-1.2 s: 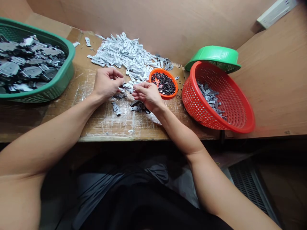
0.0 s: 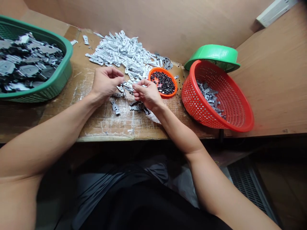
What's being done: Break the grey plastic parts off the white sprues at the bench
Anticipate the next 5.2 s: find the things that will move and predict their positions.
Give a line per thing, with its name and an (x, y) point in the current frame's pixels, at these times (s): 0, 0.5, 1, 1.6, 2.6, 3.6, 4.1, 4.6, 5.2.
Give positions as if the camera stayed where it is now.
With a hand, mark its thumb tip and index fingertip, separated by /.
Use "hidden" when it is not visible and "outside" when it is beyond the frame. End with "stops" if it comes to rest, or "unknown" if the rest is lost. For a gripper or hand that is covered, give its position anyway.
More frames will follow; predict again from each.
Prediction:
small flat silver-grey part: (121, 89) (121, 89) (121, 89) (131, 91) (131, 83) (134, 86) (133, 83) (132, 83) (137, 83)
left hand: (132, 79)/(124, 79) (127, 80)/(123, 76) (131, 79)/(121, 76) (136, 88)/(128, 87) (139, 90)/(129, 95) (139, 91)/(132, 97) (138, 86)/(131, 88) (139, 87)/(131, 86) (147, 91)/(136, 96)
right hand: (124, 80)/(136, 85) (123, 83)/(131, 87) (124, 85)/(133, 88) (123, 90)/(135, 93) (127, 88)/(132, 83) (128, 80)/(138, 92) (133, 81)/(134, 84) (130, 84)/(134, 90) (134, 81)/(143, 95)

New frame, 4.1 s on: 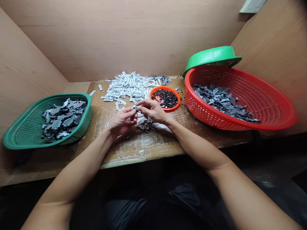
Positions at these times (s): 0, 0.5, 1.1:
left hand: (139, 112)/(136, 113) (142, 111)/(136, 111) (147, 114)/(141, 119)
right hand: (135, 109)/(138, 110) (134, 112)/(140, 113) (134, 110)/(147, 116)

